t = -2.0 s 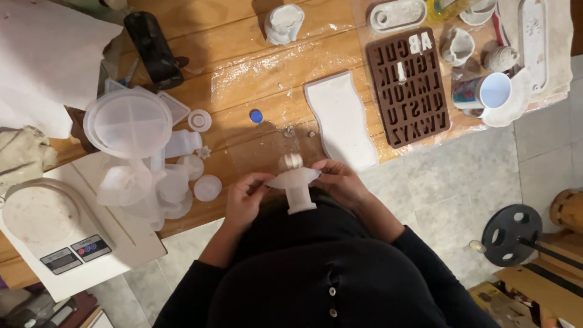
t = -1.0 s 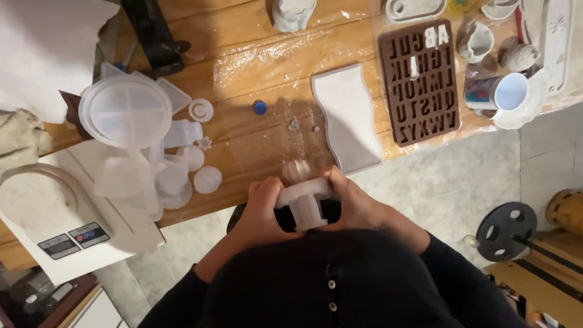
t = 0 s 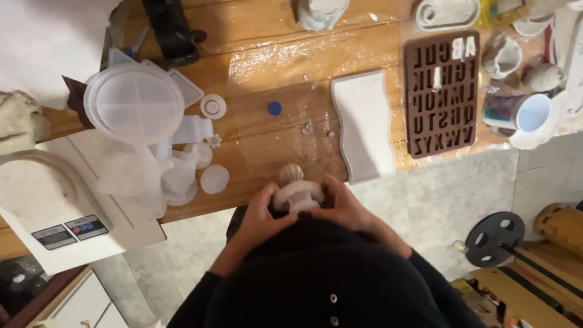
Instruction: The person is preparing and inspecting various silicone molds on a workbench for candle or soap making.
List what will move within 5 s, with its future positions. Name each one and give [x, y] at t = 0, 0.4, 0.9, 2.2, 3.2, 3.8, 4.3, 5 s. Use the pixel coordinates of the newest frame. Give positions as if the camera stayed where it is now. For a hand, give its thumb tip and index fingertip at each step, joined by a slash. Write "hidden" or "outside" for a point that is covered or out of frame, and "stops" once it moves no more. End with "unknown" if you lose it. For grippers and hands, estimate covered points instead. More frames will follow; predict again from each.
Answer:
translucent white silicone vase mold: [299, 197] [296, 197] [297, 192] [321, 89] [319, 85] [319, 88] [323, 85] [327, 91]
small white ribbed vase: [291, 174] [290, 173] [295, 165] [309, 109] stops
left hand: [297, 216]/[282, 201] [291, 211]/[279, 200] [290, 202]/[279, 191] [314, 91]/[320, 82] [313, 91]/[315, 76] [313, 97]/[311, 78] [315, 86]/[310, 76] [324, 76]/[312, 69]
right hand: [309, 213]/[315, 194] [305, 211]/[310, 193] [305, 206]/[314, 193] [328, 89]/[328, 79] [321, 90]/[326, 79] [318, 94]/[322, 83] [319, 92]/[322, 81] [323, 77]/[319, 72]

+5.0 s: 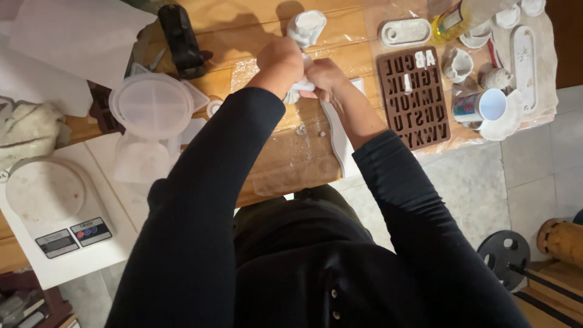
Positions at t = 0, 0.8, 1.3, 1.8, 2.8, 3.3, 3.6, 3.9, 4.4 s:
translucent white silicone vase mold: [303, 80] [310, 90] [310, 87] [313, 87] [302, 58] [307, 63] [312, 82] [320, 107] [332, 143]
small white ribbed vase: [291, 97] hidden hidden hidden [308, 97] [316, 113] [338, 136] [362, 166] [398, 223]
left hand: [299, 63]/[289, 61] [296, 44]/[293, 59] [295, 57]/[291, 59] [297, 52]/[293, 52] [292, 50]/[289, 49] [298, 36]/[288, 37] [312, 108]/[292, 71] [315, 123]/[289, 108] [319, 137]/[304, 104]
right hand: [299, 70]/[296, 67] [294, 70]/[300, 70] [290, 77]/[306, 77] [302, 69]/[314, 75] [302, 97]/[302, 70] [306, 91]/[308, 92] [321, 110]/[319, 109] [337, 144]/[339, 135] [364, 206]/[356, 192]

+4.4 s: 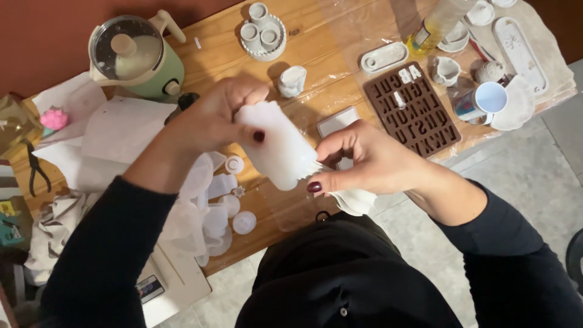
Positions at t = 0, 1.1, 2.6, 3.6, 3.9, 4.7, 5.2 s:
translucent white silicone vase mold: [278, 144] [319, 66] [314, 70] [321, 60] [298, 61] [294, 105] [258, 179]
small white ribbed vase: [351, 195] [344, 139] [339, 142] [345, 133] [331, 125] [355, 126] [344, 149]
left hand: [264, 141]/[249, 121] [322, 98]/[300, 70] [318, 111]/[305, 50] [297, 71]/[297, 44] [278, 54]/[277, 35] [286, 108]/[275, 96] [249, 170]/[252, 176]
right hand: [315, 186]/[311, 178] [332, 115]/[318, 119] [325, 138]/[311, 122] [338, 142]/[315, 125] [336, 150]/[319, 129] [328, 131]/[332, 107] [359, 156]/[318, 108]

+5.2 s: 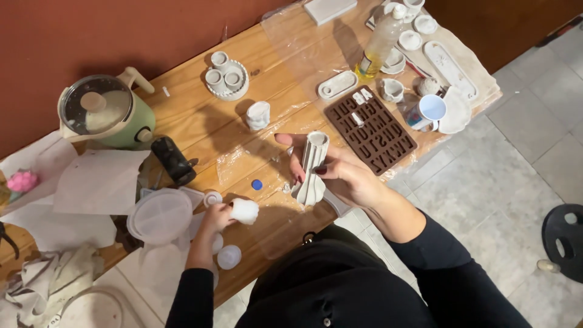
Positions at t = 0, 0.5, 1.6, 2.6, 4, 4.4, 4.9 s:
translucent white silicone vase mold: [243, 211] hidden [226, 203] [226, 203] [226, 203] [226, 203] [238, 189]
small white ribbed vase: [312, 171] [271, 195] [153, 257] [230, 227] [205, 36] [246, 65] [246, 65]
left hand: [234, 204]/[237, 209] [265, 196]/[253, 174] [286, 196]/[294, 175] [282, 201]/[310, 197] [269, 201]/[274, 194] [270, 236]/[274, 228] [242, 196]/[224, 177]
right hand: [325, 176]/[283, 138] [293, 185]/[279, 154] [292, 177]/[277, 154] [304, 171]/[294, 162] [250, 72]/[247, 54] [309, 139]/[309, 133] [315, 198]/[310, 181]

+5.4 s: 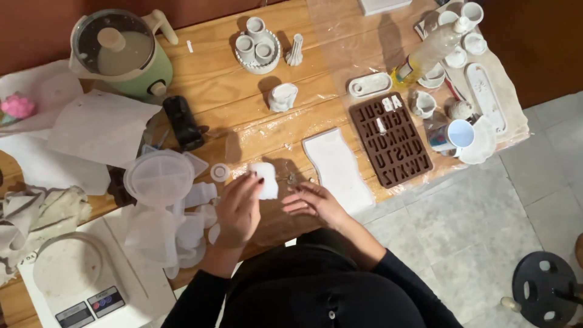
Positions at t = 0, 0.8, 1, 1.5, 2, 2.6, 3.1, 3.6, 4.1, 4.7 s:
translucent white silicone vase mold: [262, 180] [293, 183] [296, 181] [312, 182] [306, 182] [300, 195] [294, 193] [282, 210] [292, 205] [303, 228]
left hand: [258, 188]/[262, 182] [289, 203]/[276, 187] [282, 197]/[278, 181] [298, 187]/[291, 178] [298, 197]/[284, 165] [300, 213]/[298, 190] [274, 198]/[275, 188] [272, 192]/[285, 183] [274, 198]/[289, 188] [291, 211]/[293, 204]
right hand: [299, 191]/[290, 185] [304, 208]/[299, 179] [302, 202]/[314, 158] [319, 177]/[310, 165] [311, 198]/[312, 166] [304, 200]/[300, 181] [310, 191]/[305, 181] [305, 188]/[296, 187] [306, 190]/[291, 190] [325, 252]/[302, 231]

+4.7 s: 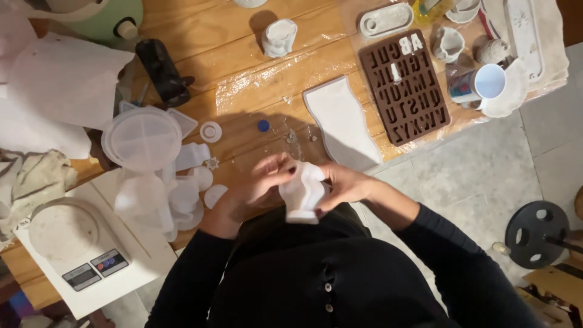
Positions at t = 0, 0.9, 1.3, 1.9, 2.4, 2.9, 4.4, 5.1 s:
translucent white silicone vase mold: [302, 191] [293, 157] [283, 153] [281, 171] [289, 166] [286, 165] [291, 150] [288, 165]
left hand: [289, 177]/[291, 169] [287, 159]/[282, 150] [283, 149]/[272, 154] [276, 158]/[276, 148] [283, 171]/[286, 148] [279, 158]/[276, 149] [280, 136]/[283, 133] [301, 143]/[298, 136]
right hand: [324, 221]/[300, 198] [295, 168]/[297, 156] [287, 167]/[295, 158] [288, 185]/[286, 178] [293, 173]/[295, 150] [294, 175]/[296, 161] [292, 128]/[292, 128] [273, 183]/[277, 172]

